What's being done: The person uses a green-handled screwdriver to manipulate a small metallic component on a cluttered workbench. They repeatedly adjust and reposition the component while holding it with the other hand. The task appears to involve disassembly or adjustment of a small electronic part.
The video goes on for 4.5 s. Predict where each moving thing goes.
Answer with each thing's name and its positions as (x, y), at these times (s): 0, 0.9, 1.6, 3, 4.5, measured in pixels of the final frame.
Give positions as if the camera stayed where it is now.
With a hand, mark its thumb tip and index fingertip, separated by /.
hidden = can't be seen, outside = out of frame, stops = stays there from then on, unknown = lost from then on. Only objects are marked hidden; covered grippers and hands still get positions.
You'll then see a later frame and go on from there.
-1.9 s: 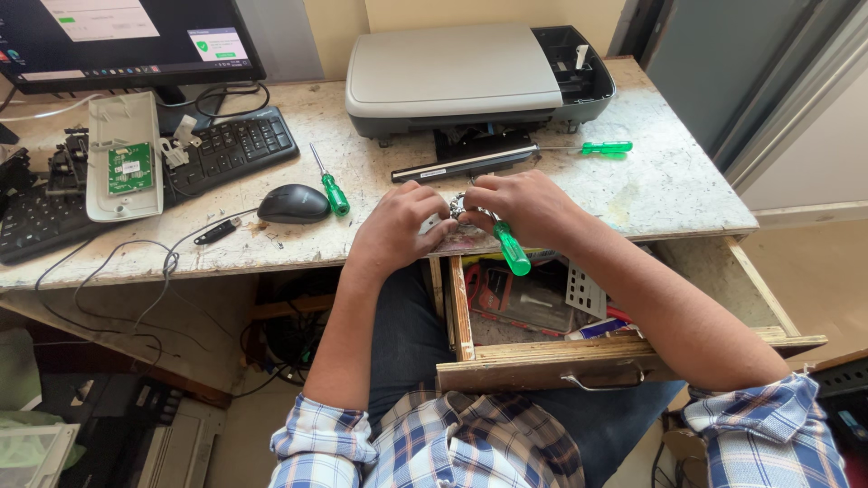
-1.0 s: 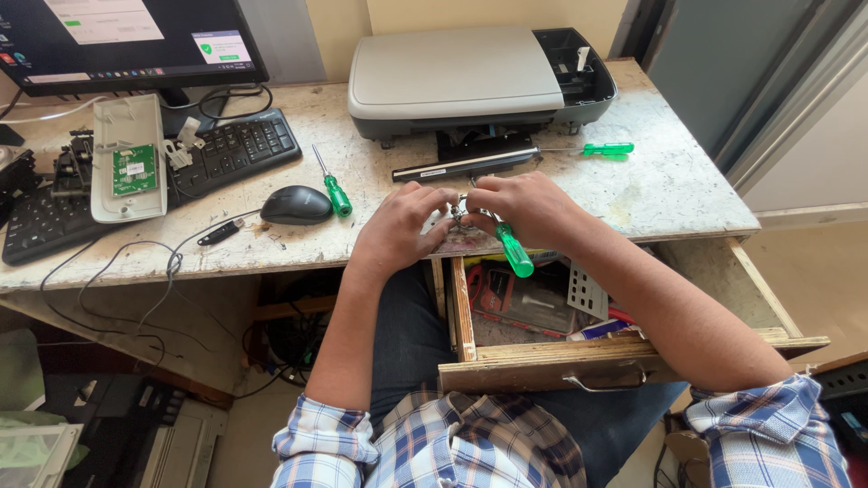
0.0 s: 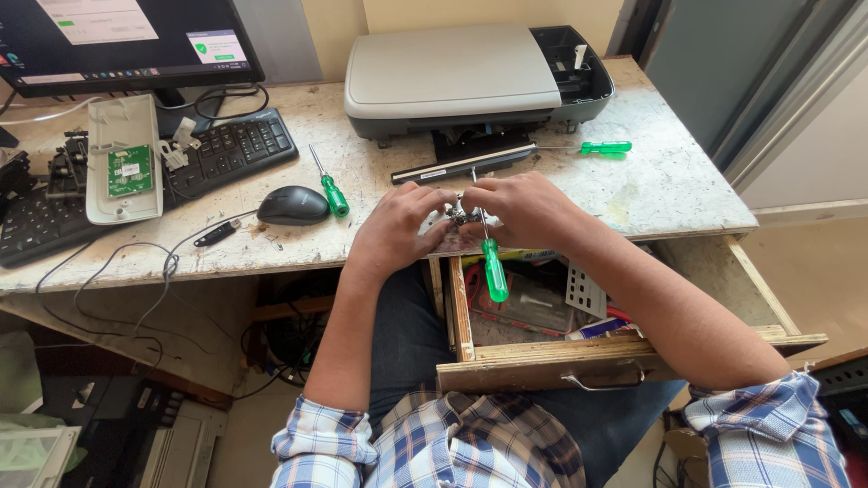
long green-handled screwdriver: (491, 252) (501, 239) (501, 239) (541, 185) (526, 209)
right hand: (465, 234)/(469, 208) (466, 225)/(472, 208) (465, 225)/(470, 206) (493, 177)/(492, 198) (470, 200)/(479, 213)

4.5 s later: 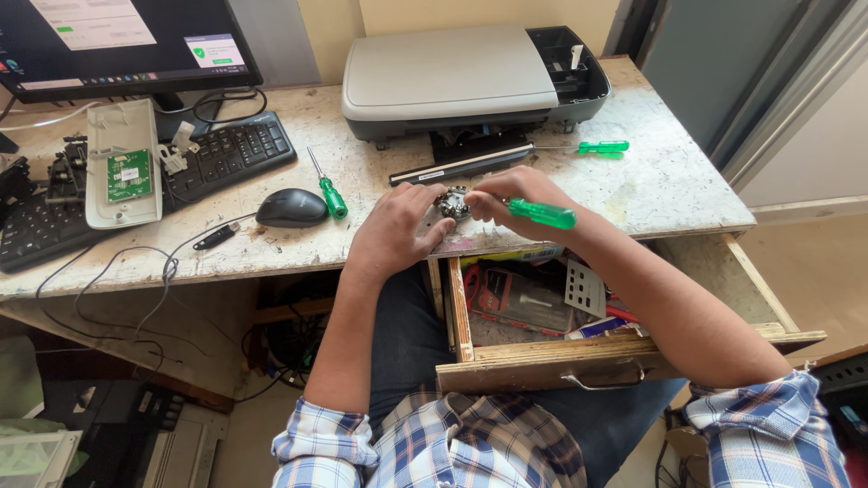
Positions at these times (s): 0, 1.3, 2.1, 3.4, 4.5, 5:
long green-handled screwdriver: (522, 209) (499, 248) (512, 248) (515, 242) (519, 238) (549, 177)
left hand: (453, 225)/(442, 188) (447, 226)/(444, 176) (449, 223)/(449, 189) (424, 397)/(428, 376) (471, 378)/(476, 355) (415, 334)/(406, 334)
right hand: (467, 200)/(475, 214) (464, 239)/(475, 225) (463, 239)/(490, 227) (463, 230)/(495, 227) (468, 228)/(500, 223) (496, 173)/(505, 194)

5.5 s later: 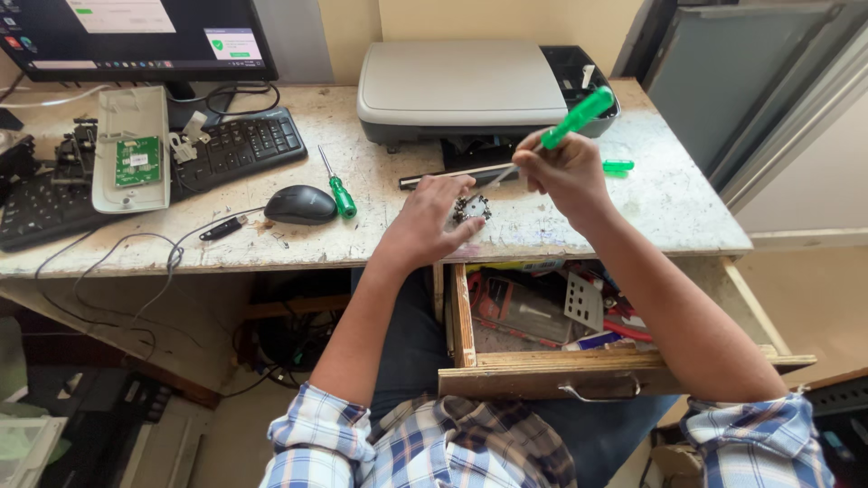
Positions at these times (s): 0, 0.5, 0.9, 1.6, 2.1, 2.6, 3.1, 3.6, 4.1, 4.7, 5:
long green-handled screwdriver: (552, 138) (556, 132) (556, 125) (544, 145) (547, 136) (544, 124) (532, 142) (530, 118) (565, 149) (584, 192) (581, 181)
left hand: (480, 224)/(469, 188) (487, 239)/(476, 184) (491, 239)/(477, 195) stops
right hand: (517, 156)/(517, 156) (504, 165)/(498, 179) (512, 158)/(512, 176) (502, 171)/(499, 180) (507, 166)/(507, 188) (497, 176)/(497, 182) (487, 186)/(489, 187) (489, 182)/(486, 184) (479, 202)/(487, 204) (483, 200)/(497, 207) (495, 180)/(505, 199)

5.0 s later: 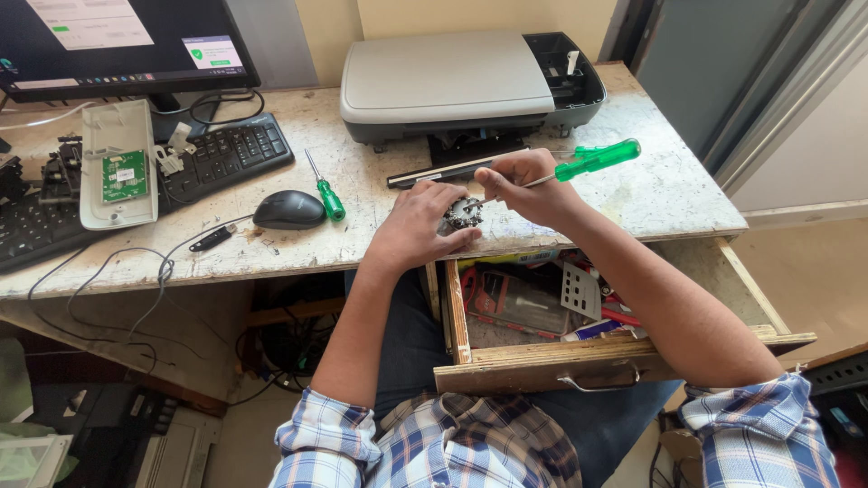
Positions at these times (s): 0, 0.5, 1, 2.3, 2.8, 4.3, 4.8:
long green-handled screwdriver: (564, 172) (548, 153) (515, 104) (569, 224) (553, 238) (532, 282) (534, 285)
right hand: (478, 176)/(490, 195) (474, 186)/(485, 191) (488, 158)/(476, 162) (466, 195)/(467, 202) (462, 215)/(487, 226) (463, 232)/(484, 234) (463, 235)/(480, 236)

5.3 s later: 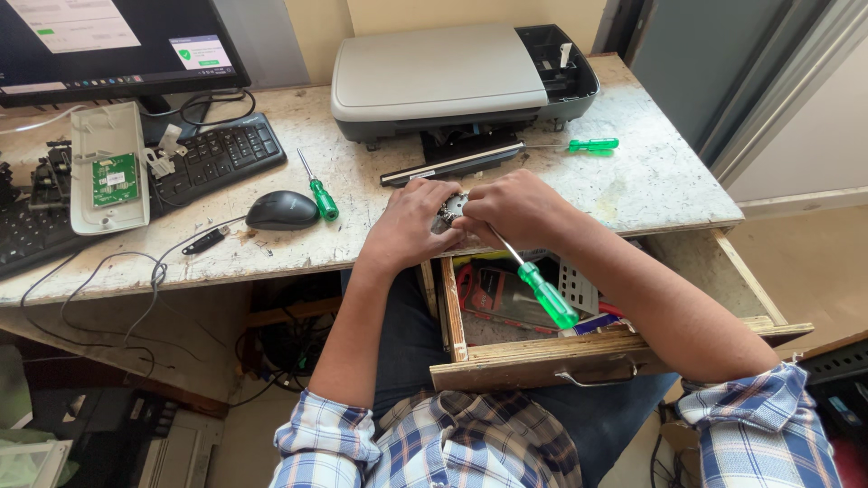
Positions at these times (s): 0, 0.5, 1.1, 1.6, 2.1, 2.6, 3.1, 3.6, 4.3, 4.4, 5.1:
long green-handled screwdriver: (529, 272) (538, 269) (544, 262) (547, 263) (533, 269) (546, 266) (534, 266) (537, 260) stops

